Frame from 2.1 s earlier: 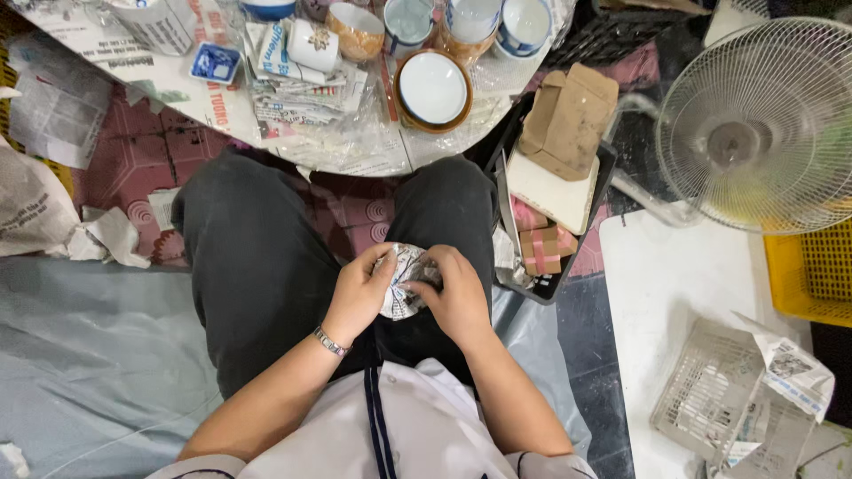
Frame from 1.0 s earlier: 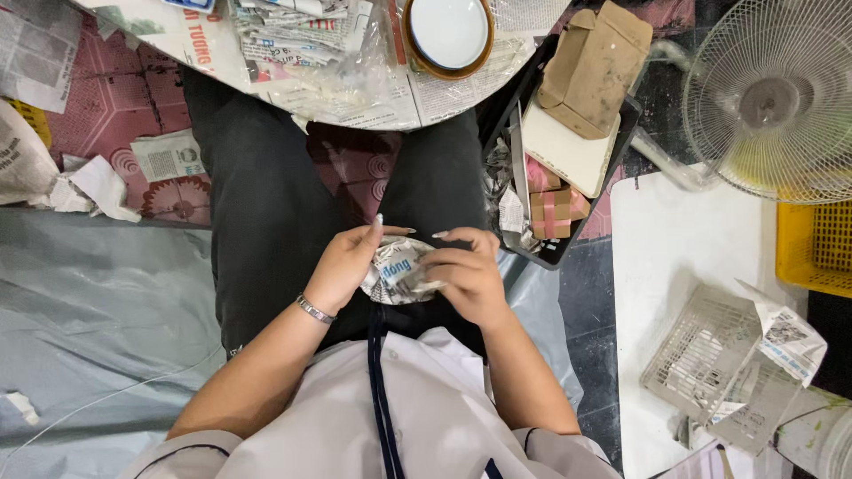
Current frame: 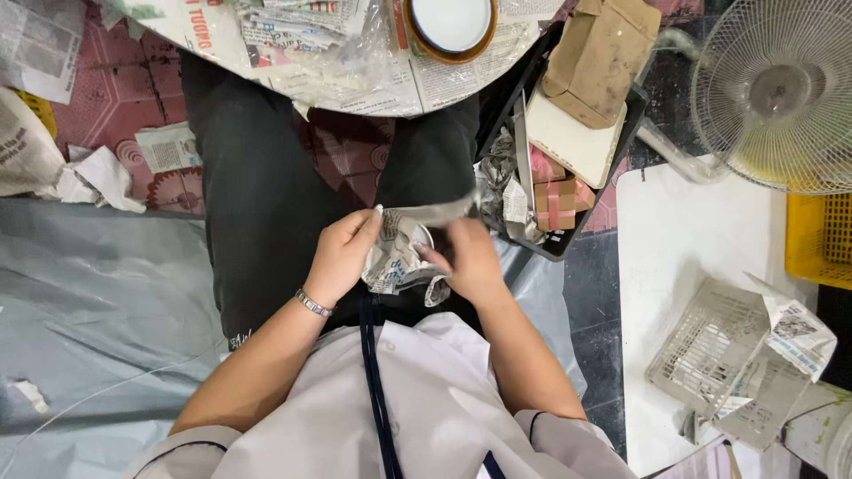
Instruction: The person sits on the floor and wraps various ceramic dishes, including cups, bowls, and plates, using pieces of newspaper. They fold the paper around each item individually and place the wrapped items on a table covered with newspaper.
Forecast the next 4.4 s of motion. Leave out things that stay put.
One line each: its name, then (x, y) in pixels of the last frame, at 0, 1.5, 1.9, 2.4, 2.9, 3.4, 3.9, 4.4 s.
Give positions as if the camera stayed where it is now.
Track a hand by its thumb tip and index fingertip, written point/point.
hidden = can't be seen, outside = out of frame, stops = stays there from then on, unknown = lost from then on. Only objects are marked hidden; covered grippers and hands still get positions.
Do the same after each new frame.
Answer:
newspaper sheet with blue headline: (403, 250) (377, 203) (379, 204) (387, 215) (378, 218) (377, 213) (385, 217) (366, 221)
white ceramic saucer: (419, 241) outside outside outside outside outside outside outside
left hand: (379, 215)/(386, 222) (329, 183)/(351, 192) (331, 189)/(350, 193) (337, 195)/(357, 205) (331, 201)/(351, 207) (330, 195)/(352, 204) (338, 199)/(358, 210) (348, 216)/(358, 209)
right hand: (424, 248)/(442, 229) outside outside (435, 185)/(419, 151) outside outside outside outside

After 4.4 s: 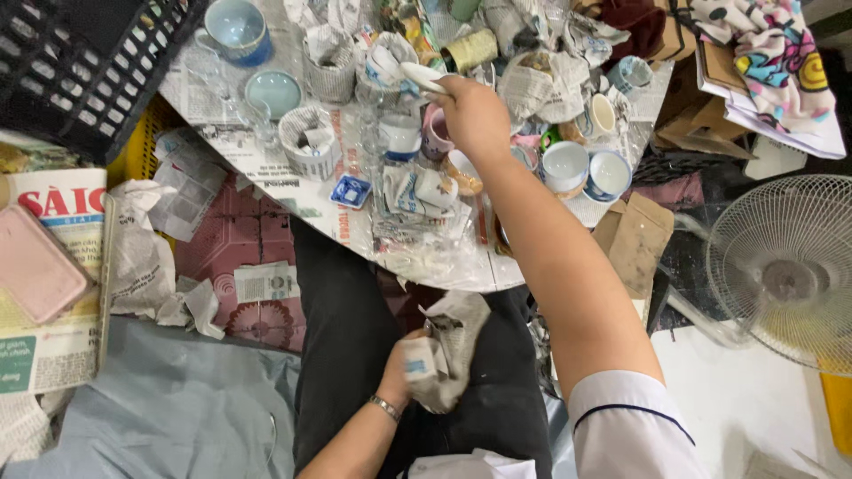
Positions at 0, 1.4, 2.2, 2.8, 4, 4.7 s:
newspaper sheet with blue headline: (446, 350) (387, 320) (418, 343) (398, 342) (399, 296) (411, 317)
white ceramic saucer: (425, 77) (422, 105) hidden hidden (422, 89) (423, 68)
left hand: (430, 345)/(439, 338) (393, 310)/(416, 302) (408, 339)/(419, 331) (400, 323)/(421, 317) (414, 288)/(425, 283) (421, 273)/(431, 272)
right hand: (437, 100)/(435, 85) (476, 438)/(492, 410) outside outside (434, 97)/(408, 60) (440, 53)/(449, 45)

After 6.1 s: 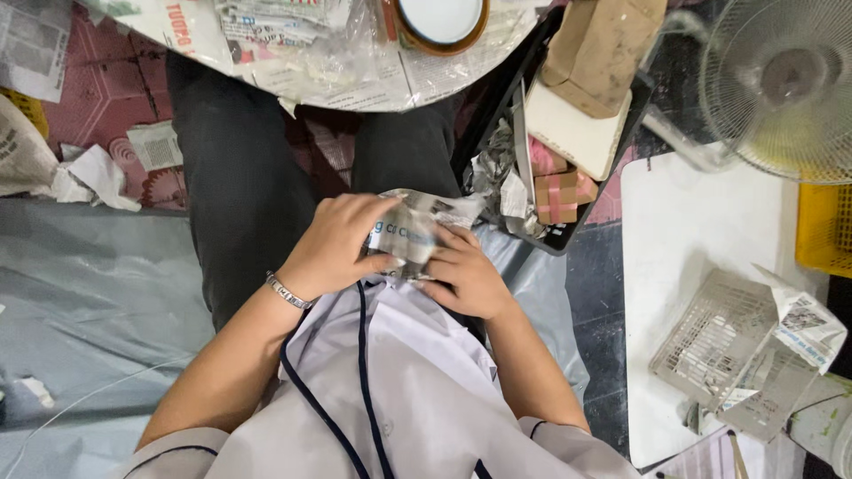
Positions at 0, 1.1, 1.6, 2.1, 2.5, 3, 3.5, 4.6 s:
newspaper sheet with blue headline: (415, 233) (399, 233) (405, 237) (417, 232) (400, 223) (404, 222) (398, 213) (450, 236)
left hand: (398, 264)/(394, 202) (327, 266)/(346, 205) (357, 335)/(338, 290) (376, 266)/(384, 237) (356, 229)/(368, 232) (368, 244)/(326, 158) (434, 254)/(426, 195) (407, 252)/(450, 236)
right hand: (421, 288)/(426, 276) (450, 271)/(451, 256) (453, 269)/(447, 257) (477, 234)/(465, 234) (467, 222)/(459, 217) (458, 205)/(452, 213) (448, 202)/(447, 199) (472, 279)/(463, 281)

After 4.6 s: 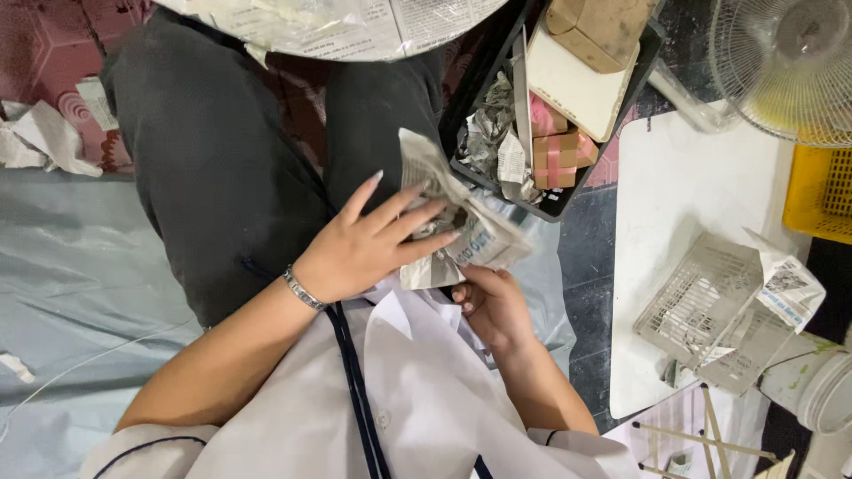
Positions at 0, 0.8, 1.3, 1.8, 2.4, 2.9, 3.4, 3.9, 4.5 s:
newspaper sheet with blue headline: (450, 224) (426, 212) (426, 226) (426, 196) (422, 200) (428, 204) (416, 233) (420, 235) (413, 225)
left hand: (403, 243)/(452, 229) (380, 283)/(401, 269) (402, 268)/(415, 246) (402, 187)/(383, 193) (399, 228)/(378, 182) (399, 229)/(396, 171) (388, 282)/(430, 241) (388, 280)/(400, 246) (400, 249)/(354, 213)
right hand: (469, 267)/(459, 268) (447, 270)/(425, 257) (468, 269)/(459, 256) (466, 178)/(469, 178) (464, 170)/(473, 170) (464, 184)/(456, 180) (476, 275)/(487, 236) (441, 258)/(439, 244) (423, 217)/(452, 201)

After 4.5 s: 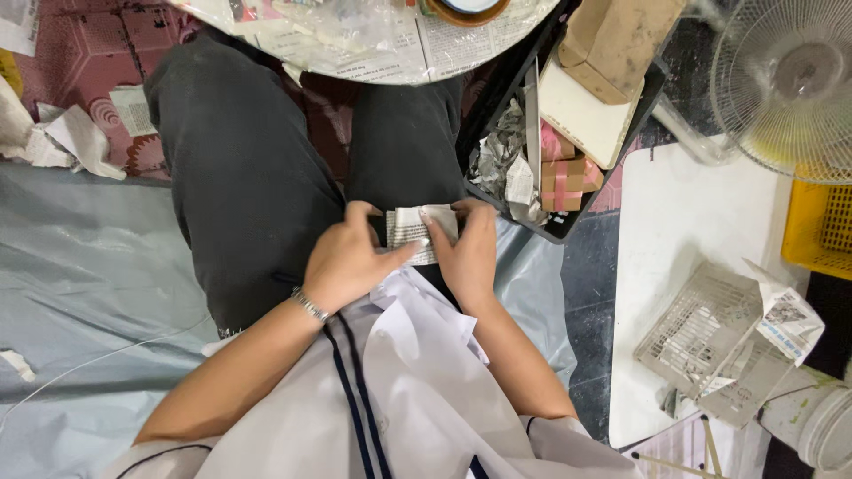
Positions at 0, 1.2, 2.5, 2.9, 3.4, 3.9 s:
newspaper sheet with blue headline: (421, 232) outside outside outside outside outside
left hand: (409, 253)/(366, 220) outside outside outside outside outside
right hand: (430, 224)/(457, 210) outside outside outside outside (269, 16)/outside

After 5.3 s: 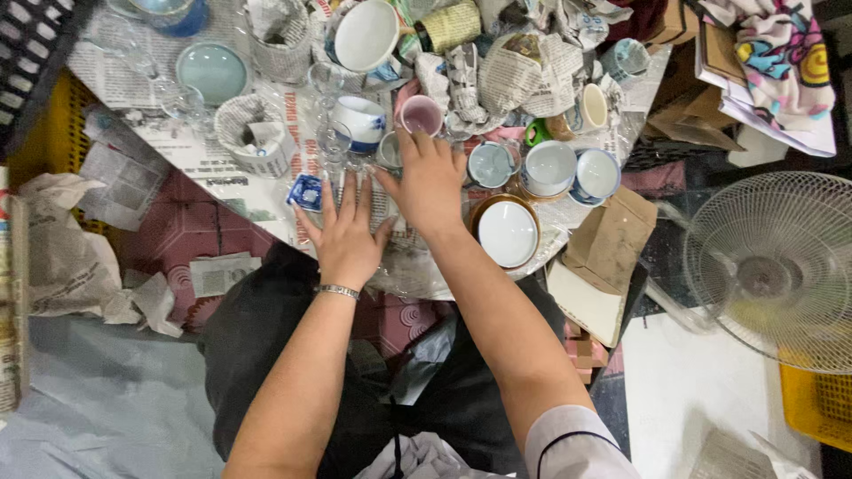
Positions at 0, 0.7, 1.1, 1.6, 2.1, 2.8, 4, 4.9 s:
white ceramic saucer: (366, 35) (366, 35) (366, 35) (366, 35) (366, 35) (368, 39) (388, 191) (377, 201)
small white cup with brown motif: (391, 150) (386, 160) (387, 131) (390, 90) hidden hidden (382, 91) (382, 91)
left hand: (390, 221)/(366, 183) (395, 226)/(362, 180) (397, 222)/(362, 181) (400, 224)/(365, 182) (402, 222)/(367, 180) (403, 222)/(369, 178) (392, 220)/(355, 172) (398, 268)/(375, 193)
right hand: (379, 171)/(403, 127) (383, 176)/(391, 141) (384, 147)/(399, 104) (382, 106)/(403, 54) (370, 89)/(386, 60) (389, 72)/(376, 24) (418, 174)/(428, 182) (426, 233)/(449, 196)

